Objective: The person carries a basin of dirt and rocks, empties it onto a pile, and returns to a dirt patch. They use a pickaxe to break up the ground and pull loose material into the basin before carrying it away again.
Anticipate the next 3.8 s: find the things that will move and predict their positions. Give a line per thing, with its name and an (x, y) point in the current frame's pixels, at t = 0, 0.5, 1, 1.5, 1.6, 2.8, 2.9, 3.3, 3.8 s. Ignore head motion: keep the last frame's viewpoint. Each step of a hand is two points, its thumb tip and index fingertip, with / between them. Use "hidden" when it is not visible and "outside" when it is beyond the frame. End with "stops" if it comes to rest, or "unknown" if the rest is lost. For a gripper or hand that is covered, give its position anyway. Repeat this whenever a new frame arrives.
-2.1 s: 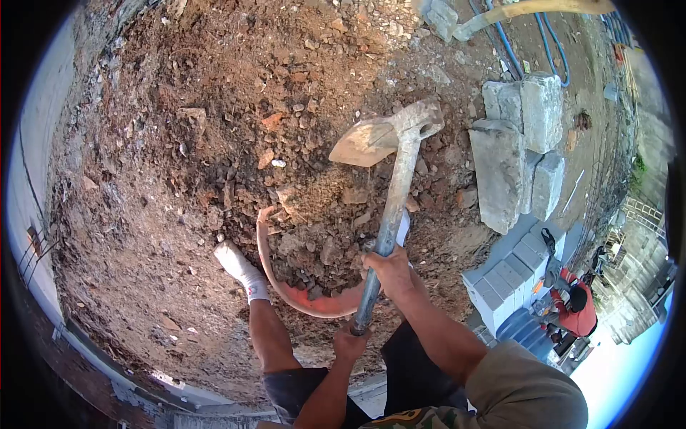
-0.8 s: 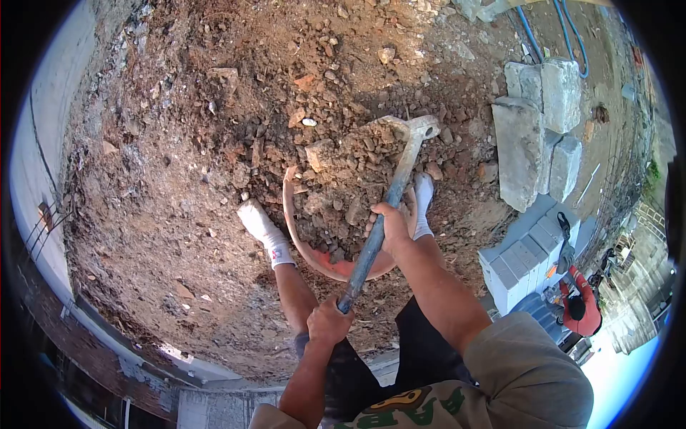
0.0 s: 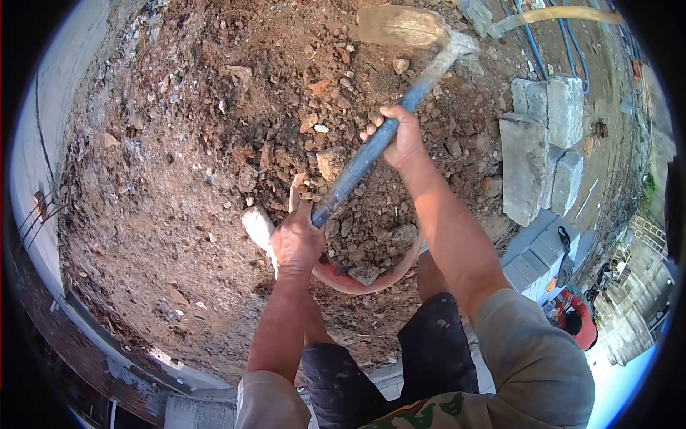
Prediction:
hoe with blue-gray metal handle: (388, 131) (359, 192) (368, 293) (460, 214) (470, 194) (451, 230) (466, 192) (407, 193) (364, 301)
left hand: (321, 224)/(309, 217) (329, 306)/(315, 298) (294, 379)/(286, 371) (362, 258)/(363, 250) (373, 218)/(376, 211) (338, 295)/(334, 291) (370, 240)/(368, 233) (339, 275)/(327, 263) (282, 386)/(275, 382)
right hand: (382, 112)/(381, 117) (340, 198)/(341, 201) (344, 300)/(344, 303) (455, 205)/(451, 205) (464, 180)/(460, 181) (431, 230)/(430, 234) (454, 184)/(451, 187) (392, 189)/(388, 193) (338, 315)/(336, 318)

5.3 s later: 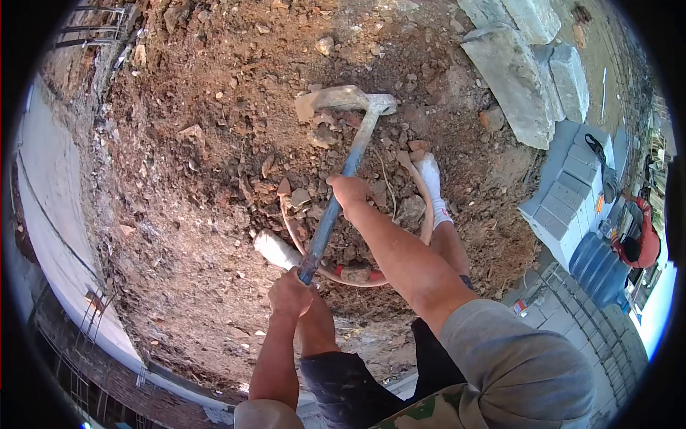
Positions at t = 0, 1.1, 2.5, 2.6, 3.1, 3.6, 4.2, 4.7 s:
hoe with blue-gray metal handle: (346, 175) (452, 194) (455, 150) stops
small orange-brown rock: (419, 146) (419, 146) (412, 148) (411, 148) (411, 147) (422, 145) (399, 252) (399, 252)
left hand: (309, 283)/(299, 274) (416, 338)/(395, 329) (298, 240)/(289, 250) (296, 238)/(289, 247) (293, 231)/(290, 237) (294, 227)/(292, 235) (292, 226)/(294, 239) (297, 232)/(308, 229)
right hand: (332, 179)/(339, 188) (433, 208)/(435, 211) (418, 148)/(418, 136) (416, 153)/(415, 134) (416, 163)/(412, 137) (421, 162)/(422, 148) (422, 187)/(423, 185) (414, 188)/(415, 190)

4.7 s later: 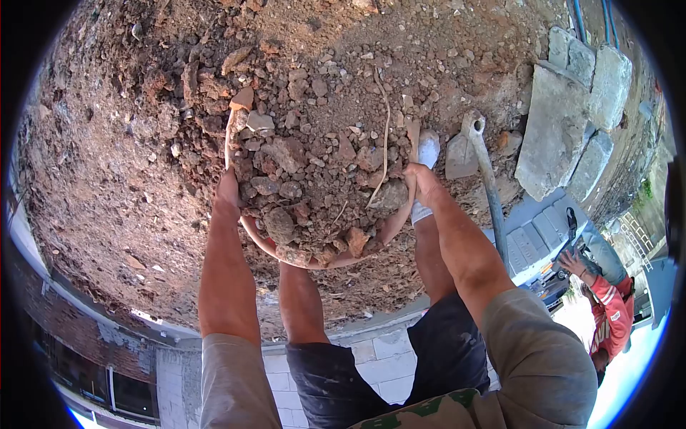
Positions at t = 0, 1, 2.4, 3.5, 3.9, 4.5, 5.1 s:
orange plastic scoop basin: (322, 184) (446, 413) outside (120, 398) (99, 384) (74, 352) (60, 330)
small orange-brown rock: (357, 240) (530, 417) hidden hidden hidden hidden hidden
left hand: (234, 165)/(249, 166) outside/(287, 412) outside (150, 408)/(148, 402) (121, 392)/(119, 387) (91, 361)/(91, 356) (72, 337)/(71, 333)

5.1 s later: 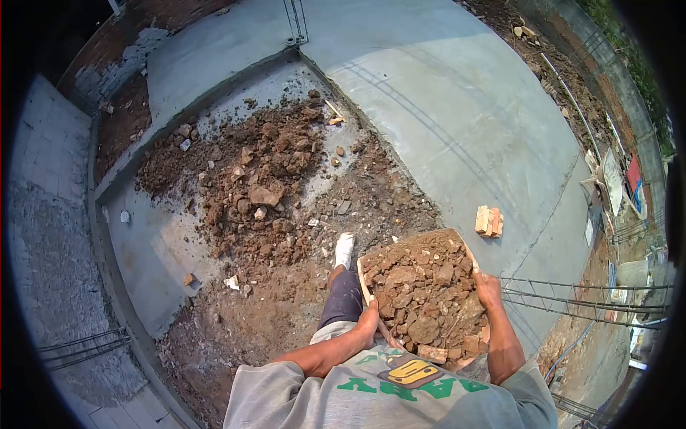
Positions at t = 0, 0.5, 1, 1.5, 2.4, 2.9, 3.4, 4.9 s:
orange plastic scoop basin: (424, 298) (387, 226) (400, 243) (399, 255) (420, 418) outside outside outside
left hand: (373, 296)/(386, 308) (317, 222)/(330, 225) (343, 216)/(338, 222) (341, 235)/(335, 231) (421, 381)/(433, 369) (469, 407)/(473, 398) outside outside
right hand: (476, 269)/(479, 279) (425, 187)/(434, 199) (455, 220)/(461, 239) (465, 242)/(459, 257) outside outside outside outside

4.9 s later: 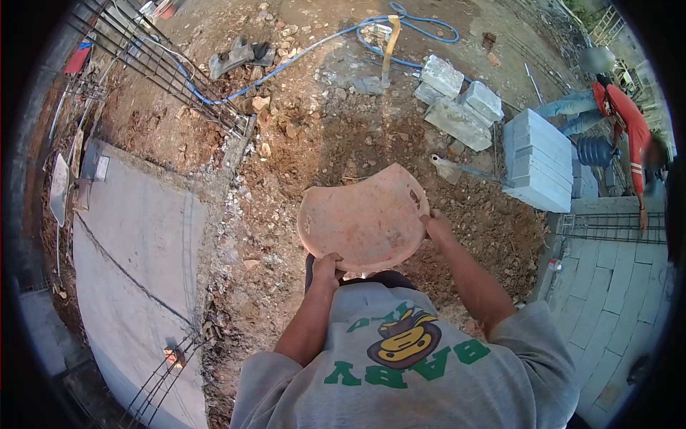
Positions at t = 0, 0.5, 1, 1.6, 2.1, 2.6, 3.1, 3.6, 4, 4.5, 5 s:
hoe with blue-gray metal handle: (466, 169) (466, 169) (466, 169) (466, 169) (466, 169) (466, 169) (458, 165) (454, 162) (377, 88) (287, 88) (294, 113)
orange plastic scoop basin: (362, 220) (351, 163) (358, 181) (397, 176) (368, 177) (364, 178) (365, 172) stops
left hand: (340, 257)/(335, 250) (340, 190)/(334, 190) (368, 199)/(363, 204) (399, 191)/(398, 194) (377, 202)/(378, 204) (375, 197)/(374, 201) (359, 175)/(346, 178) (409, 139)/(405, 145) (403, 120)/(396, 126) (304, 110)/(303, 115) (322, 124)/(322, 129)
right hand: (421, 217)/(422, 214) (395, 160)/(405, 164) (397, 167)/(403, 170) (422, 145)/(420, 151) (387, 142)/(386, 146) (390, 147)/(397, 150) (461, 166)/(467, 160) (463, 166)/(465, 164) (373, 90)/(376, 89) (280, 82)/(283, 83) (296, 117)/(298, 115)

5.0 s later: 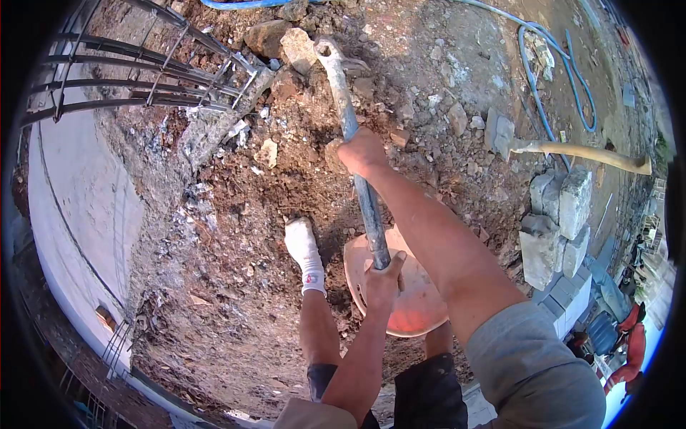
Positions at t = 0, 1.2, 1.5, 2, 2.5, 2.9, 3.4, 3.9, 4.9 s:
hoe with blue-gray metal handle: (355, 150) (326, 106) (353, 156) (419, 262) (314, 128) (341, 197) (397, 267) (422, 214) (351, 218)
left hand: (404, 252)/(397, 269) (336, 206)/(327, 213) (379, 271)/(373, 279) (432, 362)/(422, 362) (306, 230)/(296, 232) (356, 305)/(346, 307) (419, 361)/(410, 364) (394, 322)/(381, 320) (398, 314)/(393, 322)
right hand: (352, 152)/(359, 144) (310, 100)/(313, 103) (334, 162)/(338, 166) (406, 293)/(412, 290) (301, 121)/(303, 123) (326, 199)/(328, 201) (394, 291)/(398, 290) (400, 249)/(403, 245) (342, 236)/(345, 238)

